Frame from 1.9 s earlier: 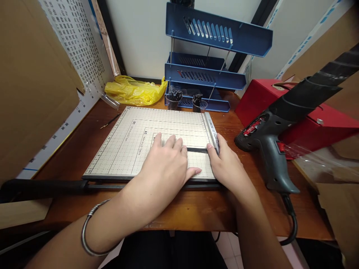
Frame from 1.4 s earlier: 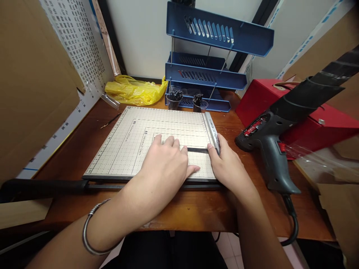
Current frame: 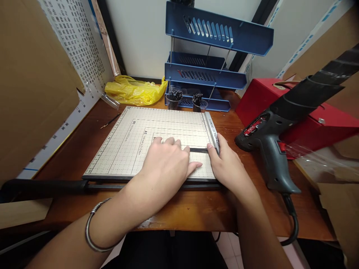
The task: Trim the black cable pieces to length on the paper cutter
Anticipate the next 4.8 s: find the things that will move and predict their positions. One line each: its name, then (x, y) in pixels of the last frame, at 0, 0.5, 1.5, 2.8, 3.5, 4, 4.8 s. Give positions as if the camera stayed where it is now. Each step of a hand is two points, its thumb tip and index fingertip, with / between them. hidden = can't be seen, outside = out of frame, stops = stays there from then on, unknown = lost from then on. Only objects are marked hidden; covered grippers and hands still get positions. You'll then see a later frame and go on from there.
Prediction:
bundle of black cable pieces: (195, 149) (197, 150) (197, 150) (197, 150) (198, 150) (204, 150) (204, 151)
left hand: (197, 162)/(182, 156) (206, 169)/(190, 153) (210, 172)/(186, 150) (213, 185)/(190, 147) (214, 187)/(192, 147) (221, 193)/(202, 148) (218, 195)/(201, 148)

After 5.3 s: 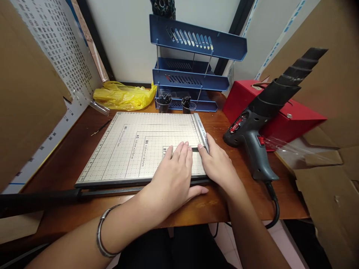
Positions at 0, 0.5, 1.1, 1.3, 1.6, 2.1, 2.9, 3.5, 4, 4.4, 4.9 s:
right hand: (202, 144)/(206, 134) (202, 144)/(206, 134) (203, 144)/(206, 134) (200, 145)/(205, 134) (205, 144)/(205, 135) (203, 143)/(203, 134) (199, 142)/(194, 132) (198, 143)/(193, 133) (202, 147)/(209, 132) (260, 142)/(273, 128) (250, 154)/(262, 138)

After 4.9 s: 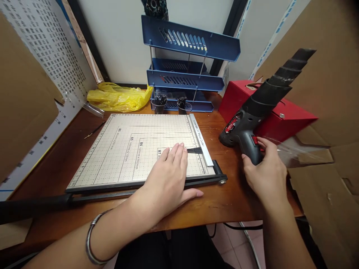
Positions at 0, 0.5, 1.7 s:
black and gray heat gun: (251, 117) (251, 118) (261, 107)
right hand: (244, 154)/(256, 138) (261, 138)/(258, 132) (283, 101)/(251, 90)

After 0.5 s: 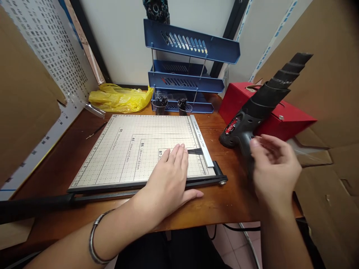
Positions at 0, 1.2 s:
black and gray heat gun: (251, 119) (261, 109)
right hand: (261, 139)/(258, 133) (283, 103)/(251, 92)

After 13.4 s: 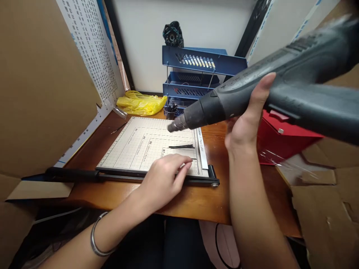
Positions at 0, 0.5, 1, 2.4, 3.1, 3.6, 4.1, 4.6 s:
bundle of black cable pieces: (182, 146) (182, 146) (182, 146) (184, 135) (182, 119) (178, 112) stops
black and gray heat gun: hidden (224, 116) (231, 124) (250, 121) stops

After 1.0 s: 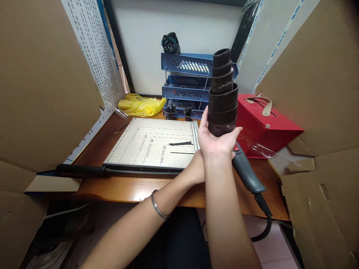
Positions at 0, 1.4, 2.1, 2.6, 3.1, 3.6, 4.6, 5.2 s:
bundle of black cable pieces: (181, 143) (183, 133) (181, 117) (177, 111) (178, 112) (178, 112) (173, 115) (174, 112)
black and gray heat gun: (224, 121) (241, 119) stops
left hand: (235, 155)/(234, 149) (178, 136)/(176, 140) (184, 118)/(186, 120) (181, 121)/(183, 124) (182, 122)/(186, 124) (183, 123)/(185, 124) (177, 119)/(180, 122) (179, 119)/(181, 123)
right hand: (242, 120)/(228, 109) (216, 102)/(208, 114) (175, 113)/(185, 123) (172, 116)/(184, 126) (174, 117)/(185, 127) (175, 116)/(188, 126) (176, 115)/(182, 111) (171, 117)/(181, 106)

